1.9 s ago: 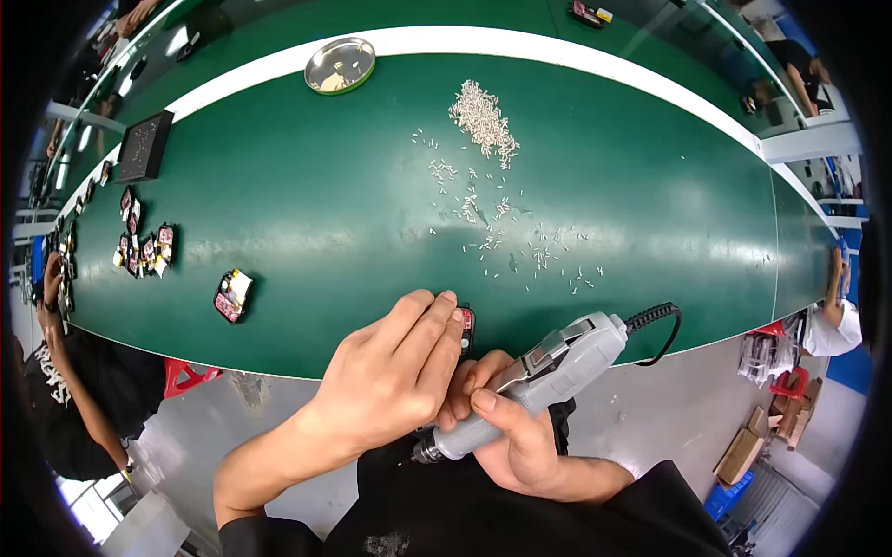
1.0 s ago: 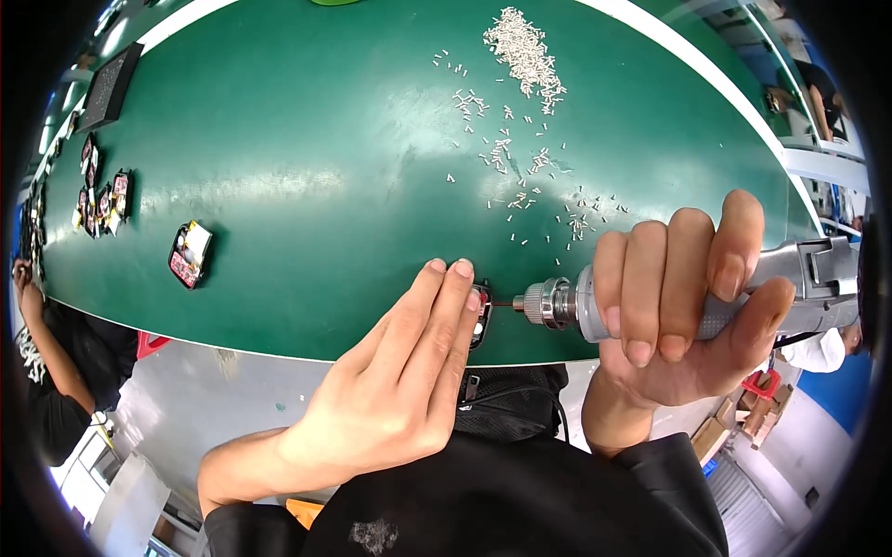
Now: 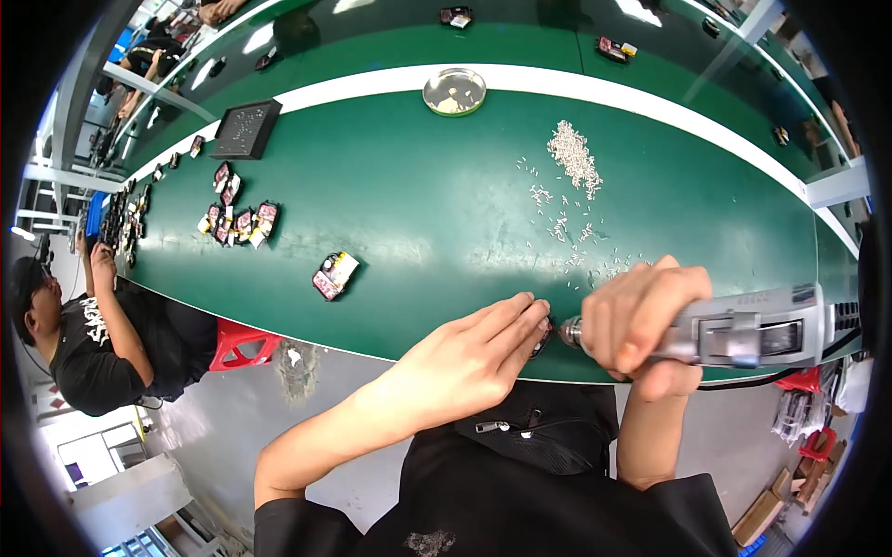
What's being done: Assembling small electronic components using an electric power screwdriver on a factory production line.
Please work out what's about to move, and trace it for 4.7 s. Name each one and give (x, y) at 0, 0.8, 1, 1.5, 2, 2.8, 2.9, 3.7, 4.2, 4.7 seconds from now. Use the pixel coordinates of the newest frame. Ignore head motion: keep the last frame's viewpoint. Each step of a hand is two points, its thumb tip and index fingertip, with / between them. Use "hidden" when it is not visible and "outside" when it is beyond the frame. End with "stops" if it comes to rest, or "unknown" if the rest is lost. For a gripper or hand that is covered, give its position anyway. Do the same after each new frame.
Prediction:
grey electric screwdriver: (704, 331) (751, 339) (747, 337) (721, 332) (706, 336) (703, 290) (702, 276) (686, 312) (615, 373) (619, 369)
black module with red circuit board: (541, 334) (283, 205) stops
black module with red circuit board: hidden hidden hidden hidden hidden (230, 77) (230, 77) (463, 282) (526, 315) (545, 329)
left hand: (504, 352)/(532, 316) (508, 251)/(524, 236) (505, 243)/(516, 235) (536, 323)/(535, 325) (557, 348)/(556, 350) (236, 94)/(217, 87) (236, 93)/(215, 87) (437, 277)/(478, 237) (501, 323)/(521, 290) (525, 340)/(533, 318)
right hand: (658, 392)/(650, 346) (765, 344)/(747, 335) (760, 342)/(740, 334) (763, 307)/(750, 309) (771, 311)/(750, 319) (729, 265)/(720, 277) (729, 262)/(719, 272) (704, 299)/(690, 306) (580, 379)/(581, 377) (579, 379)/(584, 366)

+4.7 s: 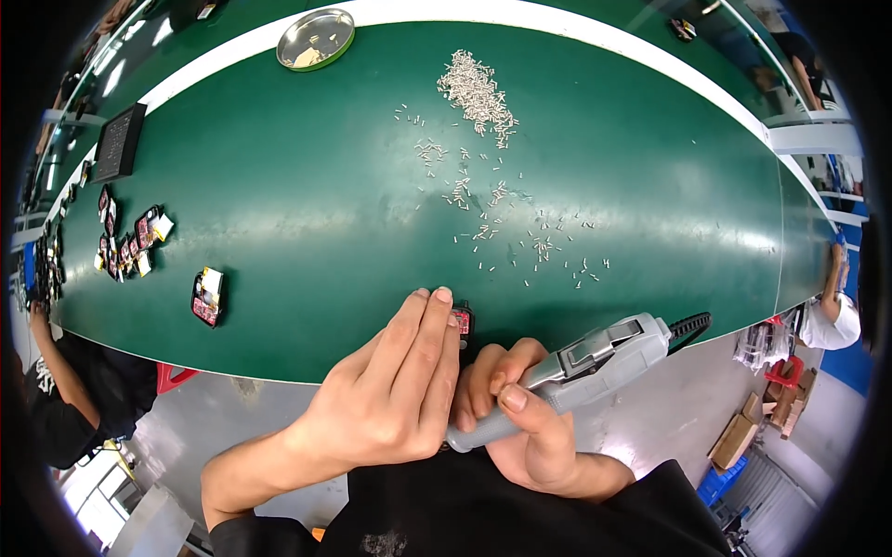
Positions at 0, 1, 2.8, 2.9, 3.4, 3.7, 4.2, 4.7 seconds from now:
grey electric screwdriver: (560, 379) (614, 295) (719, 333) (717, 329) (717, 318) (677, 354) (678, 353) (684, 275)
black module with red circuit board: (459, 327) (464, 343) (132, 178) stops
left hand: (434, 346)/(438, 320) (419, 372)/(436, 331) (392, 220)/(408, 202) (393, 217)/(404, 208) (433, 353)/(432, 353) (460, 382)/(469, 379) (461, 365)/(460, 365) (210, 112)/(194, 73)
right hand: (508, 396)/(513, 378) (689, 267)/(636, 290) (711, 346)/(698, 335) (707, 340)/(694, 332) (727, 314)/(708, 316) (779, 317)/(757, 325) (776, 324)/(746, 326) (730, 244)/(714, 260)

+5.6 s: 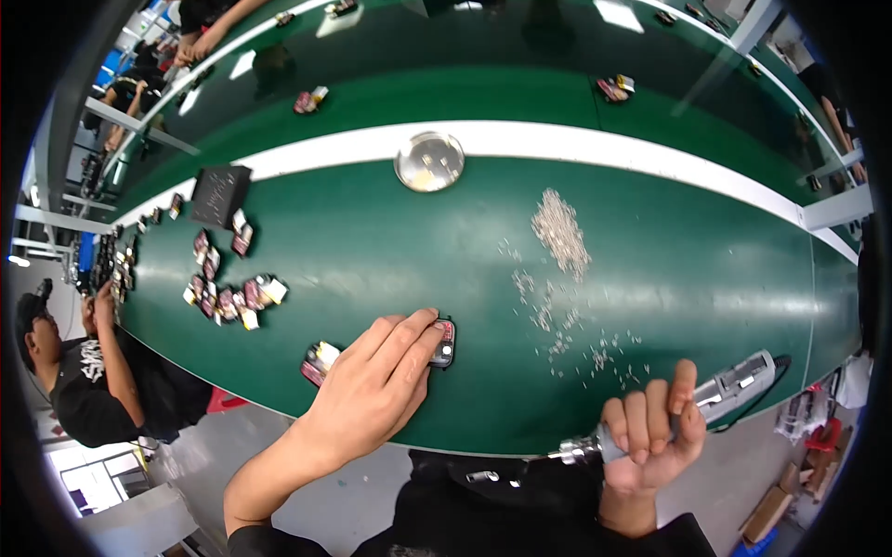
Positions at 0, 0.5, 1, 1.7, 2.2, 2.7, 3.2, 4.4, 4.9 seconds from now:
grey electric screwdriver: (676, 411) (574, 446) (615, 438) (572, 459) (609, 450) (607, 430) (590, 421) (694, 448) (699, 421)
black module with red circuit board: (439, 343) (491, 392) (497, 409) (504, 413) (496, 427) (501, 430) (500, 431) (445, 369) (268, 248)
left hand: (416, 363)/(437, 323) (473, 396)/(486, 373) (484, 416)/(492, 400) (487, 419)/(492, 405) (485, 427)/(484, 417) (475, 440)/(487, 421) (471, 442)/(490, 421) (419, 387)/(428, 358) (479, 266)/(487, 246)
right hand: (690, 396)/(677, 399) (541, 447)/(542, 443) (610, 443)/(600, 434) (529, 462)/(538, 445) (631, 453)/(614, 437) (680, 427)/(643, 422) (653, 411)/(609, 413) (686, 472)/(685, 442) (700, 420)/(689, 416)

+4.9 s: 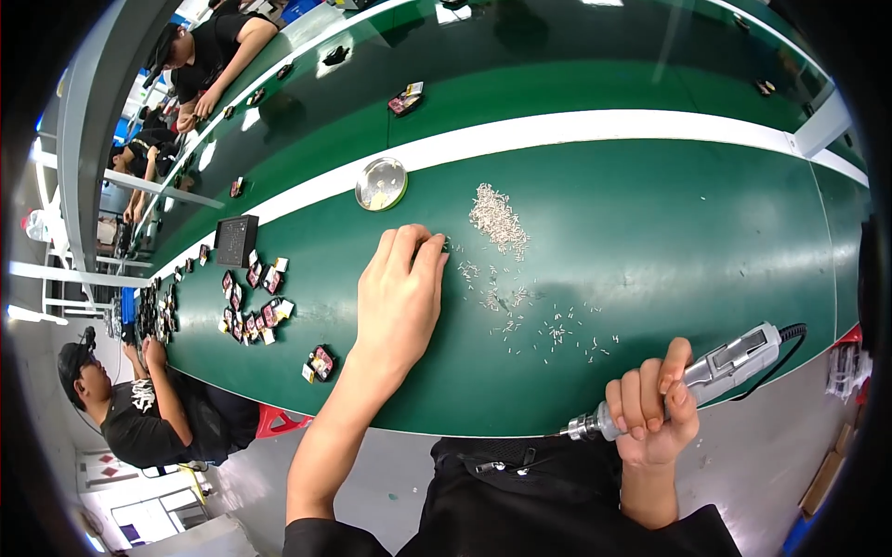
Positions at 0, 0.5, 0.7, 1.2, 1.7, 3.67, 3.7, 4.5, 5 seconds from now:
grey electric screwdriver: (683, 386) (681, 383) (672, 383) (610, 423) (603, 416) (584, 393) (584, 400) (533, 441) (540, 429)
black module with red circuit board: hidden hidden hidden hidden hidden (398, 352) (402, 353) (490, 395) (493, 397)
left hand: (437, 260)/(437, 241) (414, 262)/(413, 260) (411, 343)/(416, 347) (473, 435)/(474, 430) (470, 436)/(487, 439) (381, 374)/(386, 336) (383, 373)/(387, 336) (471, 405)/(468, 385) (471, 410)/(474, 386)
right hand: (681, 385)/(672, 382) (673, 383)/(666, 384) (673, 381)/(663, 383) (691, 395)/(662, 403) (683, 385)/(654, 397) (605, 376)/(598, 381) (601, 385)/(595, 389) (493, 447)/(497, 437) (518, 432)/(517, 432)

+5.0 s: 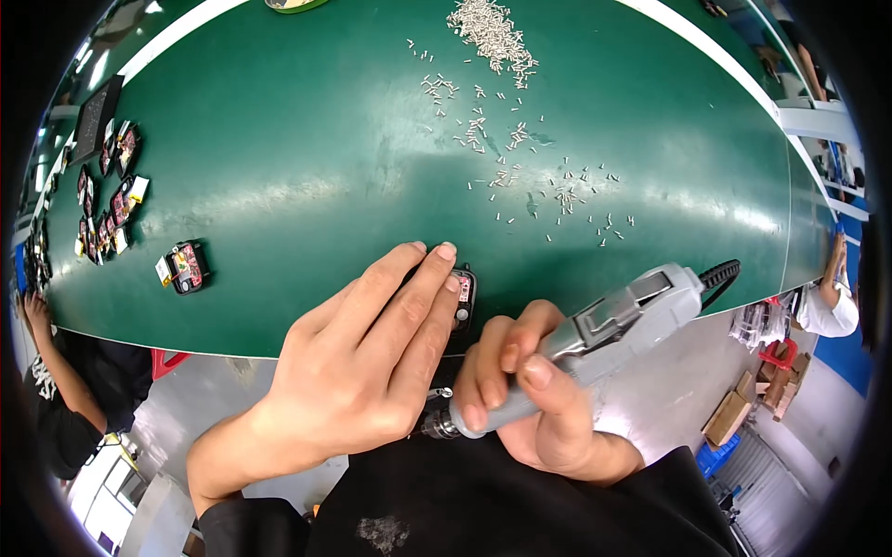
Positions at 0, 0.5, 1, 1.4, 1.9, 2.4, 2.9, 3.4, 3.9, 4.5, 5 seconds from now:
grey electric screwdriver: (571, 351) (677, 298) (638, 275) (642, 280) (639, 281) (637, 284) (737, 304) (713, 287) (707, 279) (705, 291) (734, 320)
black module with red circuit board: (460, 298) (470, 303) (478, 302) (483, 302) (484, 300) (479, 293) (467, 276) (139, 160) stops
left hand: (427, 321)/(437, 281) (419, 333)/(437, 285) (413, 335)/(436, 284) (417, 334)/(438, 284) (417, 333)/(438, 284) (414, 332)/(436, 287) (407, 329)/(432, 280) (326, 101)/(338, 47) (379, 55)/(393, 39) (361, 121)/(361, 109) (442, 293)/(447, 279)
right hand: (542, 359)/(524, 355) (828, 323)/(767, 306) (794, 288)/(728, 270) (799, 301)/(736, 276) (799, 285)/(734, 272) (727, 277)/(651, 262) (542, 443)/(571, 355) (736, 279)/(710, 278) (711, 282)/(695, 283) (721, 277)/(699, 287) (796, 289)/(775, 301)

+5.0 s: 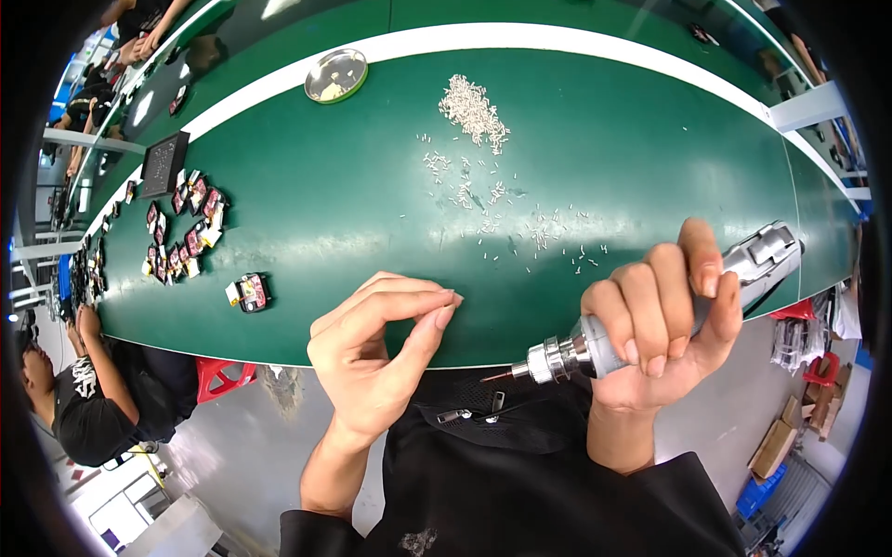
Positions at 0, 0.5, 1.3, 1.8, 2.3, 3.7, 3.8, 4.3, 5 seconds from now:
grey electric screwdriver: (666, 309) (658, 320) (654, 275) (640, 242) (643, 226) (550, 348) (612, 330) (570, 251) (553, 271)
black module with red circuit board: hidden hidden hidden (156, 121) (159, 120) (467, 314) (469, 323) (477, 324) (479, 325)
left hand: (441, 311)/(442, 299) (469, 362)/(477, 362) (489, 324)/(478, 296) (158, 130)/(140, 130) (169, 121)/(162, 110) (440, 343)/(444, 308) (440, 353)/(447, 315) (440, 352)/(452, 315) (443, 359)/(458, 316)
right hand: (732, 271)/(706, 286) (767, 272)/(737, 282) (737, 226)/(709, 241) (664, 208)/(651, 221) (662, 204)/(654, 223) (528, 359)/(522, 357) (648, 336)/(603, 345) (670, 191)/(594, 229) (498, 334)/(532, 293)

